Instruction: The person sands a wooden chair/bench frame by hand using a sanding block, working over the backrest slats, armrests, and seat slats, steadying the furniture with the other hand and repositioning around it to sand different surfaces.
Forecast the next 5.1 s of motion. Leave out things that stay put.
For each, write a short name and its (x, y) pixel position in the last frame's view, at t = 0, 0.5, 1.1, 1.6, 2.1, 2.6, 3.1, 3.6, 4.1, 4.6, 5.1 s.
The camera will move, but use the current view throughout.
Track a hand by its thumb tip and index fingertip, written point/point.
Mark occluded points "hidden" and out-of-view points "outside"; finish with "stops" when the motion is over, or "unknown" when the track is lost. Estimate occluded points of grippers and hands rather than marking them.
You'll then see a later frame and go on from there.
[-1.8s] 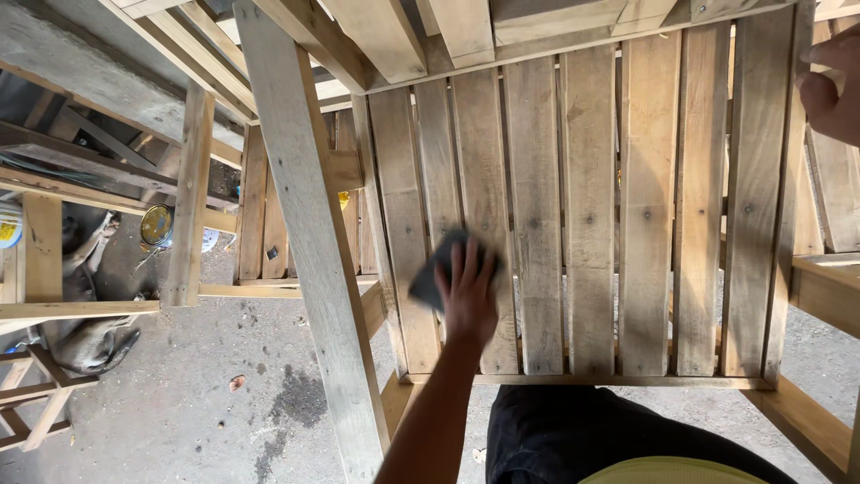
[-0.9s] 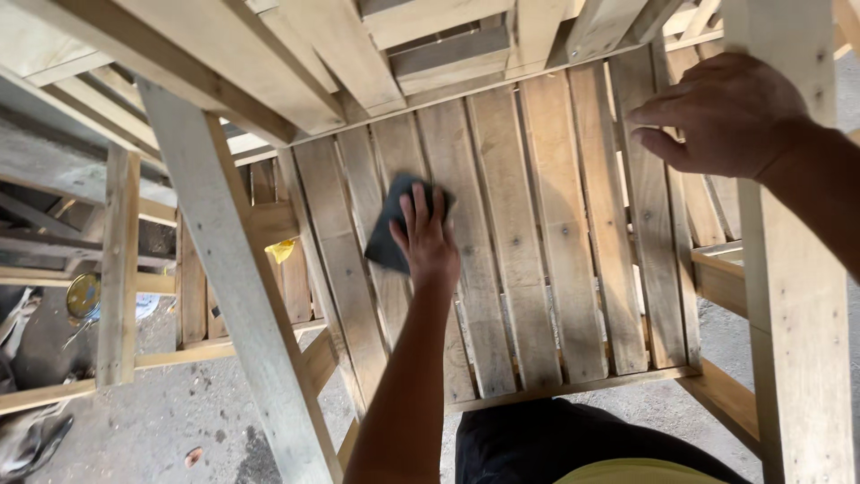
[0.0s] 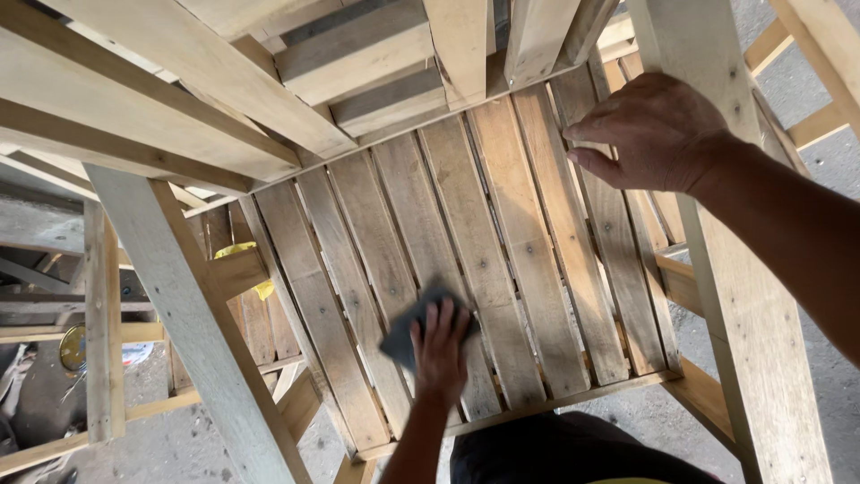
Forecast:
dark gray sandpaper pad: (429, 327) (416, 326) (394, 293) (405, 315) (393, 281) (404, 330) (405, 344) (409, 389) (414, 397) (415, 380) (382, 295)
left hand: (466, 331)/(464, 298) (452, 300)/(421, 269) (426, 278)/(410, 245) (441, 322)/(428, 285) (429, 297)/(419, 259) (438, 347)/(436, 313) (434, 359)/(431, 323) (436, 399)/(437, 363) (443, 406)/(441, 370) (444, 381)/(436, 344) (418, 307)/(405, 269)
right hand: (575, 160)/(581, 136) (578, 156)/(583, 136) (586, 161)/(598, 143) (561, 280)/(542, 223) (563, 297)/(542, 223) stops

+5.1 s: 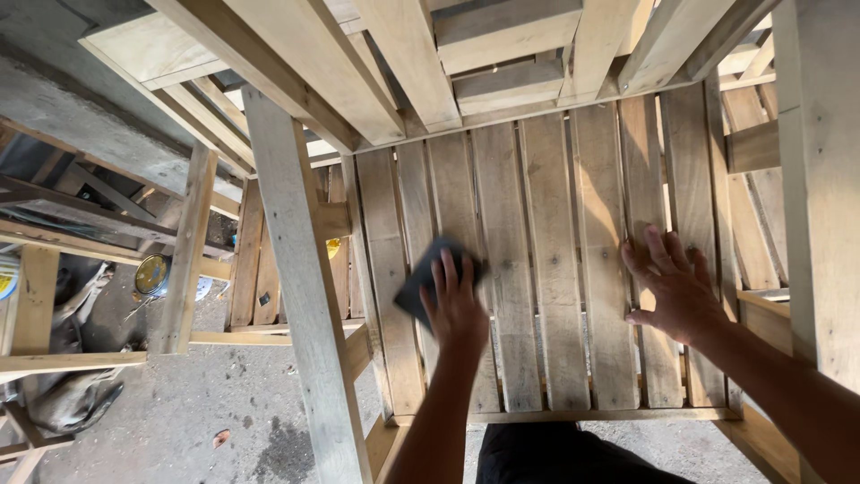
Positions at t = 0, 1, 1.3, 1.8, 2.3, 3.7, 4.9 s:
dark gray sandpaper pad: (439, 284) (446, 225) (461, 288) (449, 217) (442, 199) (553, 270) (551, 225)
left hand: (472, 303)/(466, 263) (479, 243)/(465, 202) (484, 302)/(482, 257) (481, 232)/(473, 190) (477, 210)/(468, 176) (479, 201)/(442, 171) (486, 214)/(456, 185)
right hand: (621, 320)/(618, 240) (624, 323)/(621, 245) (624, 326)/(623, 248) (624, 322)/(620, 245) (623, 322)/(621, 248) (554, 319)/(514, 283) (523, 261)/(510, 222)

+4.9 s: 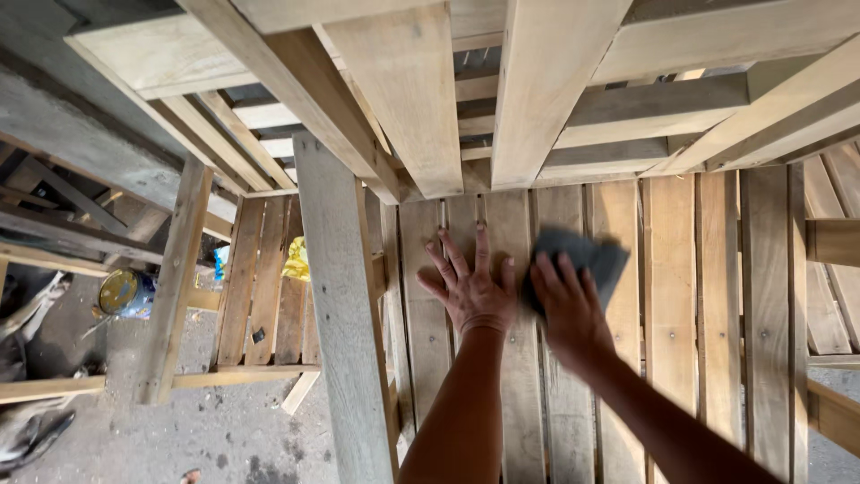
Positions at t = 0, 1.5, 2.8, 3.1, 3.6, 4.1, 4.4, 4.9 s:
dark gray sandpaper pad: (578, 273) (648, 347) (685, 312) (685, 338) (690, 344) (685, 350) (684, 246) (684, 360)
right hand: (545, 309)/(535, 267) (604, 374)/(597, 320) (637, 293)/(638, 282) (635, 302)/(635, 291) (635, 308)/(634, 292) (633, 321)/(633, 310) (634, 230)/(638, 220) (634, 334)/(632, 320)

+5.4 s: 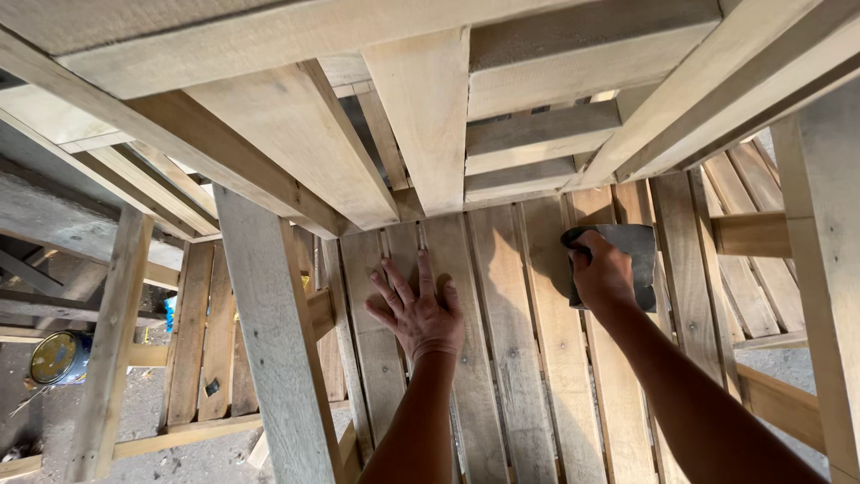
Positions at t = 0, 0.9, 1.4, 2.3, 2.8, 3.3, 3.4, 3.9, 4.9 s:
dark gray sandpaper pad: (614, 265) (560, 265) (571, 313) (566, 292) (568, 292) (565, 276) (562, 270) (571, 289) (567, 298)
right hand: (570, 251)/(572, 244) (524, 251)/(527, 245) (532, 286)/(546, 291) (533, 260)/(533, 258) (535, 261)/(533, 264) (521, 243)/(523, 243) (522, 239)/(521, 239) (523, 264)/(524, 266) (525, 268)/(524, 270)

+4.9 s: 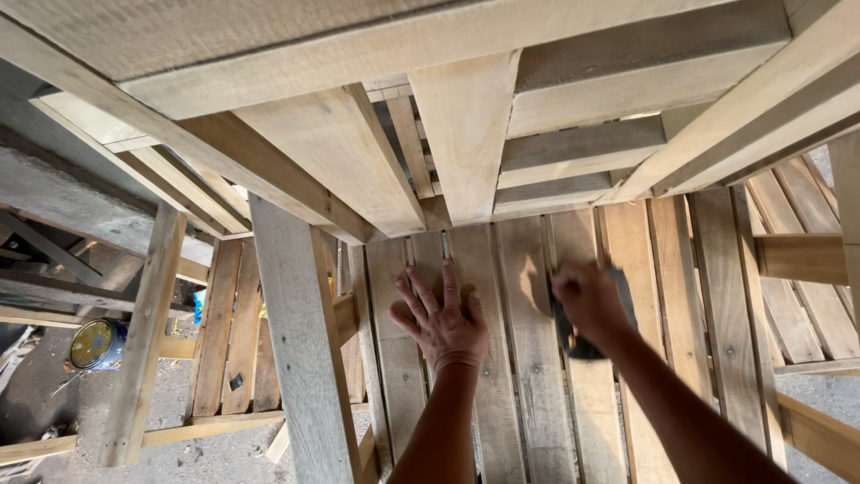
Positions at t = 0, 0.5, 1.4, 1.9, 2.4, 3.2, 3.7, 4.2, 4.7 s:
dark gray sandpaper pad: (595, 311) (589, 278) (593, 281) (600, 289) (601, 305) (610, 417) (611, 443) (554, 353) (552, 337)
right hand: (552, 278)/(551, 280) (548, 255)/(549, 259) (559, 250)/(549, 255) (559, 260)/(557, 262) (557, 280)/(558, 281) (578, 395)/(578, 395) (577, 437)/(576, 433) (512, 315)/(513, 311) (518, 306)/(515, 302)

